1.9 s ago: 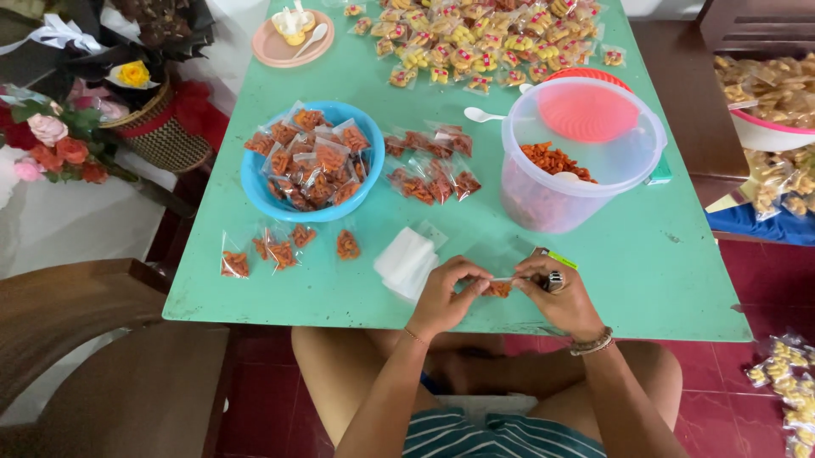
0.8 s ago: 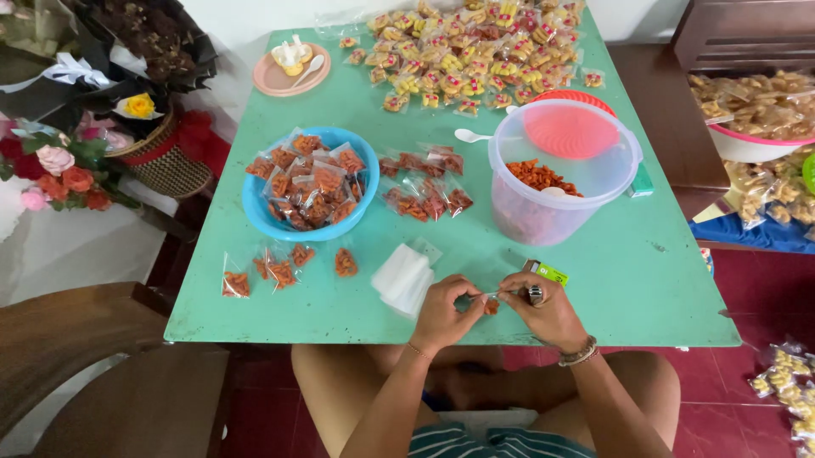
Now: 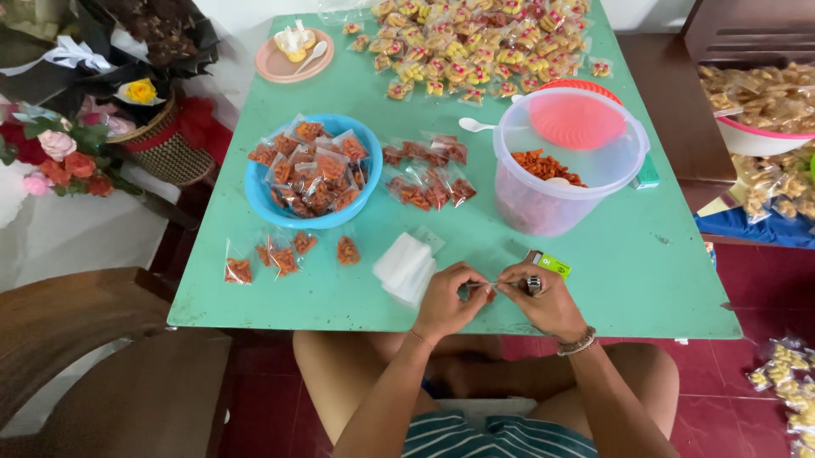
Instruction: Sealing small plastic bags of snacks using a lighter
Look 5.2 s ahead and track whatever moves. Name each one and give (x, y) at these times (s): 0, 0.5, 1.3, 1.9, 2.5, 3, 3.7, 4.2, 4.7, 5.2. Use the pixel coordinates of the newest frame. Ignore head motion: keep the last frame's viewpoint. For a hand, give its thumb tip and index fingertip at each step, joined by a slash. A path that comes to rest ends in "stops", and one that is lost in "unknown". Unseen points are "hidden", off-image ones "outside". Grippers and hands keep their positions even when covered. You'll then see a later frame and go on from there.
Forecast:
small metal stapler: (532, 284) (538, 279) (544, 273) (504, 265) stops
left hand: (487, 291)/(488, 288) (483, 286)/(484, 282) (478, 282)/(474, 288) stops
right hand: (499, 285)/(498, 275) (503, 281)/(503, 270) (560, 246)/(551, 260) (519, 233)/(504, 259) (521, 234)/(496, 259) (524, 236)/(498, 261) stops

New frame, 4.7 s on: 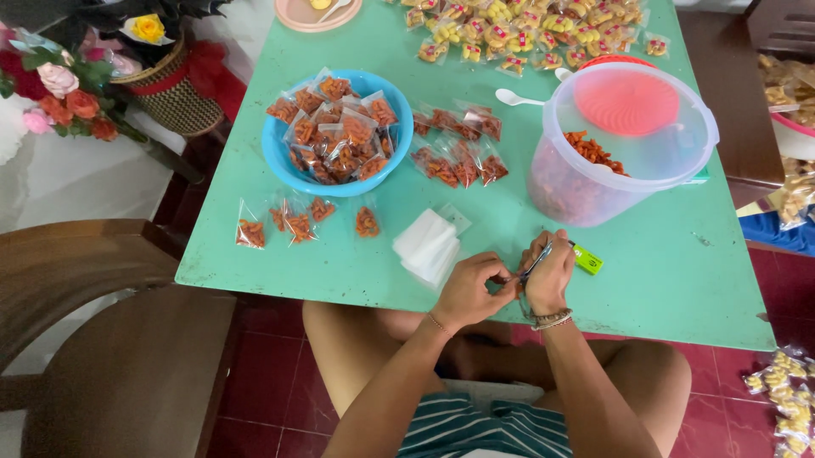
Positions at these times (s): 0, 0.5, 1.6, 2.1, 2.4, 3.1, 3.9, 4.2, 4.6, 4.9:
small metal stapler: (536, 261) (537, 260) (544, 262) (545, 260) (547, 260) stops
left hand: (514, 280)/(504, 286) (511, 276)/(504, 281) (512, 273)/(512, 271) (520, 281)/(523, 272) stops
right hand: (563, 230)/(536, 257) (566, 230)/(533, 253) (579, 234)/(544, 254) (582, 235)/(545, 252) (582, 236)/(545, 252) (585, 232)/(547, 251) (587, 231)/(552, 252) stops

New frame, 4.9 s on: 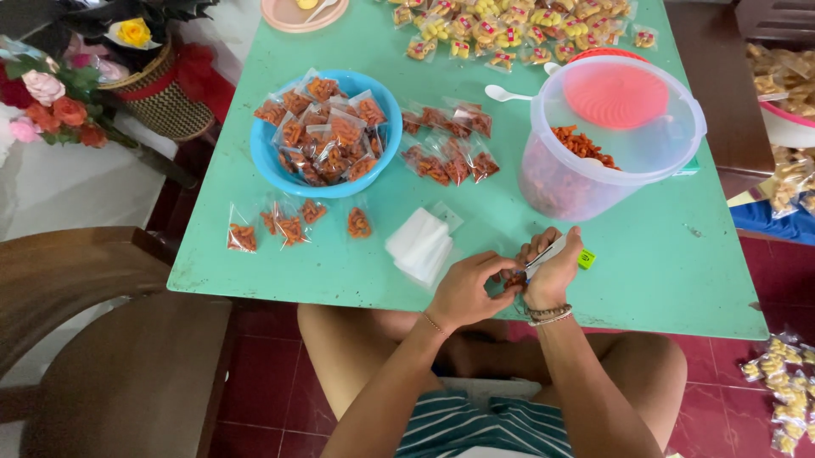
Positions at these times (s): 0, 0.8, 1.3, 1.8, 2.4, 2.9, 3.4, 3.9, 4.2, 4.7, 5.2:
small clear bag of orange snacks: (514, 277) (514, 278) (515, 281) (511, 278) (501, 257) (397, 173) (393, 207) (393, 207) (393, 207) (408, 212) (305, 95)
left hand: (518, 288)/(519, 269) (517, 288)/(518, 270) (517, 289)/(521, 269) (515, 290)/(520, 264) (495, 271)/(495, 263) (384, 184)/(385, 181) (293, 151)/(286, 153) (318, 204)/(310, 200) (386, 229)/(386, 212) (401, 213)/(398, 214) (303, 111)/(296, 104)
right hand: (578, 226)/(546, 252) (578, 226)/(545, 252) (578, 226)/(547, 252) (579, 229)/(542, 249) (585, 229)/(547, 245) (580, 229)/(543, 246) (576, 227)/(539, 244) (571, 226)/(535, 246) (564, 225)/(529, 247) stops

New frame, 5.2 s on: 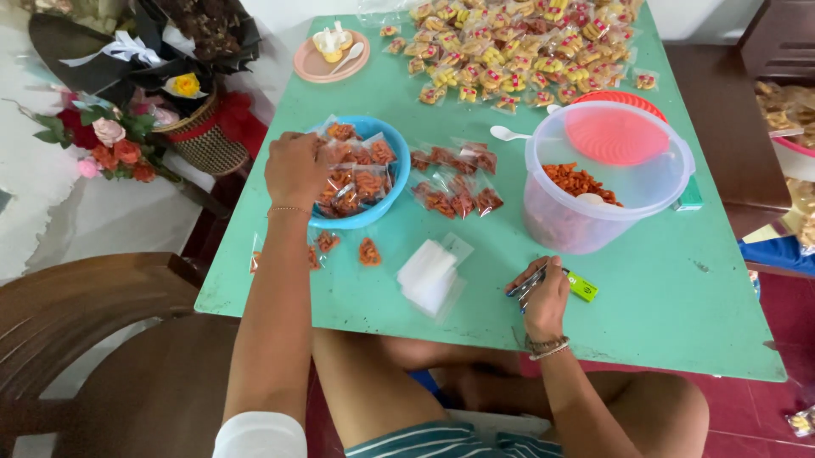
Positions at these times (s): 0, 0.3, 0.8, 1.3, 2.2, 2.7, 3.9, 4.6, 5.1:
small clear bag of orange snacks: (368, 252) (368, 252) (368, 252) (371, 255) (462, 273) (486, 283) (484, 290) stops
left hand: (321, 151)/(316, 145) (308, 228)/(310, 233) (367, 243)/(359, 246) (370, 250)/(352, 248) (491, 276)/(472, 244) (504, 299)/(495, 269) (475, 276)/(477, 272) (473, 277)/(473, 266) (481, 282)/(475, 266)
right hand: (559, 258)/(527, 277) (554, 258)/(523, 279) (546, 259)/(517, 282) (537, 260)/(513, 282) (493, 282)/(490, 276) (509, 271)/(505, 274) (503, 279)/(504, 273) stops

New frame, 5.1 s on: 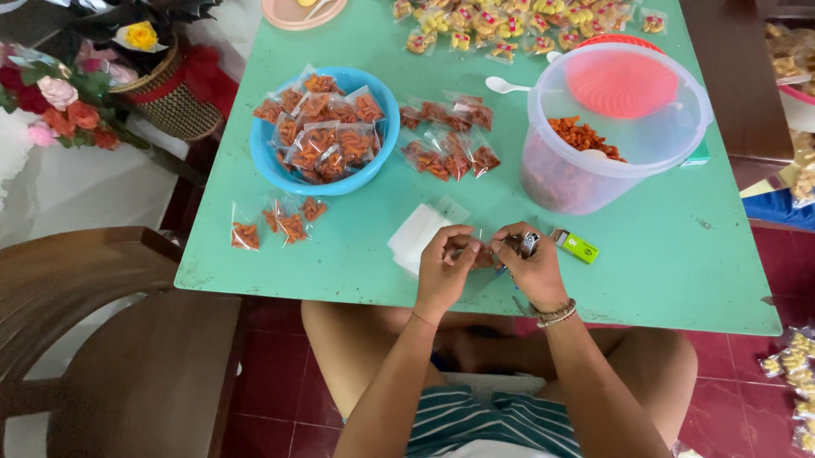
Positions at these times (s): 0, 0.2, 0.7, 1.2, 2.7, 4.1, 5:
small metal stapler: (526, 244) (530, 243) (531, 244) (530, 244) (538, 259) (546, 256) (545, 255)
left hand: (477, 246)/(471, 230) (471, 242)/(470, 234) (472, 241)/(470, 233) (468, 242)/(471, 238) (468, 243)/(476, 242) (471, 244)/(477, 247) (478, 247)/(483, 240)
right hand: (497, 243)/(497, 238) (503, 239)/(502, 237) (500, 240)/(509, 234) (499, 242)/(502, 236) (513, 240)/(509, 238) stops

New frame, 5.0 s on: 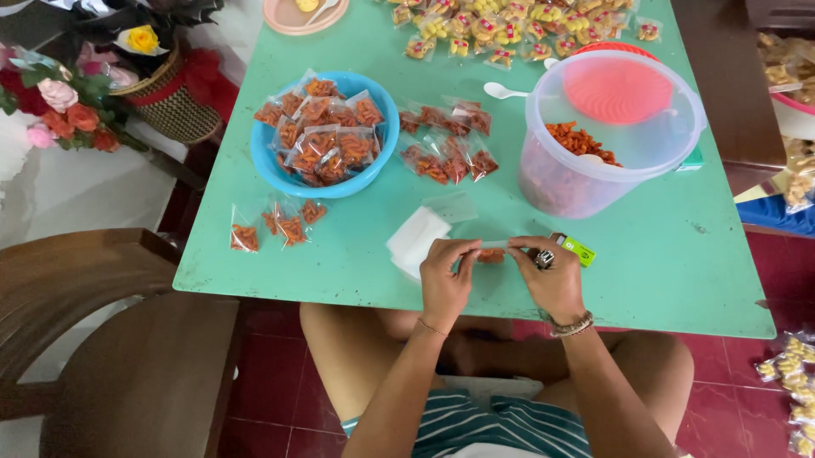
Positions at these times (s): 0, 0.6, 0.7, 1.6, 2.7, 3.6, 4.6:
small metal stapler: (542, 258) (536, 262) (536, 263) (533, 261) (546, 254) (508, 253) (515, 249)
small clear bag of orange snacks: (490, 253) (490, 249) (490, 249) (493, 252) (489, 266) (485, 271) (488, 273)
left hand: (476, 250)/(481, 243) (472, 248)/(479, 247) (472, 248)/(478, 247) (475, 252)/(483, 252) (487, 265)/(485, 266) (488, 267)/(482, 269) (494, 271)/(482, 277)
right hand: (512, 247)/(508, 241) (513, 250)/(507, 246) (512, 251)/(507, 247) (510, 251)/(511, 249) (523, 243)/(513, 249) (535, 223)/(507, 247) (539, 221)/(509, 247)

